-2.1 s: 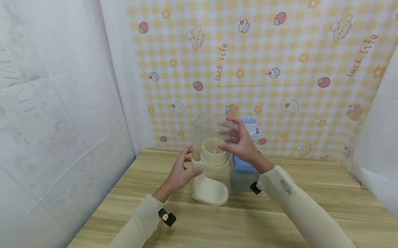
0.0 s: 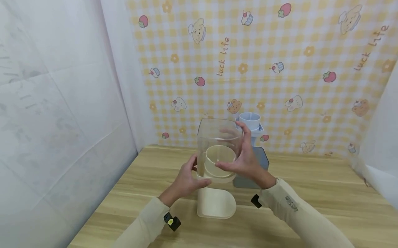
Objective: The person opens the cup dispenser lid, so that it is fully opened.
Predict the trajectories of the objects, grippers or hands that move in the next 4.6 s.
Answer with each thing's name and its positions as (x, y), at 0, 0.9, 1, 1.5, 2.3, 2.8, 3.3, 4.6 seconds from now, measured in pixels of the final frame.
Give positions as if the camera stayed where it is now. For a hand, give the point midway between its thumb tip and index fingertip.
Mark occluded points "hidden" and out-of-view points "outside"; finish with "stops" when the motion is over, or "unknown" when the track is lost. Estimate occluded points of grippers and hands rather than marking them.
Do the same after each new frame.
right hand: (223, 142) (226, 143) (226, 142) (228, 137) (228, 137) (229, 137) (230, 138) (231, 132)

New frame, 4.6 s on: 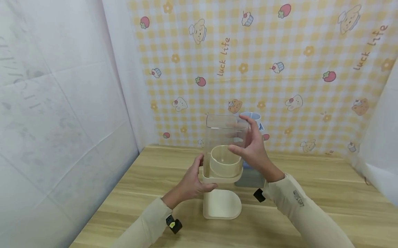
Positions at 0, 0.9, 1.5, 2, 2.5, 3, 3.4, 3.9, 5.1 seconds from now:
transparent dispenser lid: (226, 143) (243, 134) (261, 137) (266, 144) (269, 149) (269, 154) (266, 159) (262, 162) (247, 169)
cream cup dispenser base: (221, 183) (221, 183) (220, 181) (220, 181) (218, 180) (214, 178) (213, 176) (211, 172) (208, 166)
left hand: (211, 170) (209, 166) (208, 165) (207, 165) (206, 164) (202, 164) (199, 163) (195, 160) (199, 152)
right hand: (232, 131) (254, 123) (275, 126) (280, 136) (285, 140) (285, 145) (281, 150) (274, 153) (256, 162)

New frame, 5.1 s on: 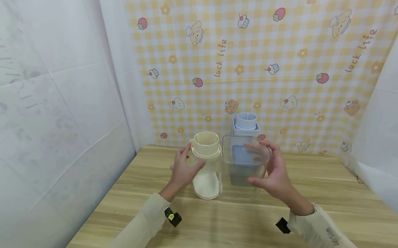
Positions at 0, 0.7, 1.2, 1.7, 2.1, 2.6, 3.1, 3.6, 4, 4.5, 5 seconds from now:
transparent dispenser lid: (243, 167) (237, 172) (231, 175) (224, 176) (221, 174) (219, 173) (218, 172) (215, 173) (211, 172) (209, 170) (209, 167)
cream cup dispenser base: (205, 165) (204, 161) (205, 157) (207, 153) (208, 149) (208, 145) (208, 141) stops
left hand: (196, 151) (198, 147) (200, 145) (201, 141) (201, 138) (201, 134) (202, 131) (203, 130) (202, 130) (196, 131) (195, 136)
right hand: (251, 160) (244, 165) (238, 169) (232, 169) (227, 169) (226, 166) (223, 165) (218, 164) (215, 163) (211, 162) (213, 159)

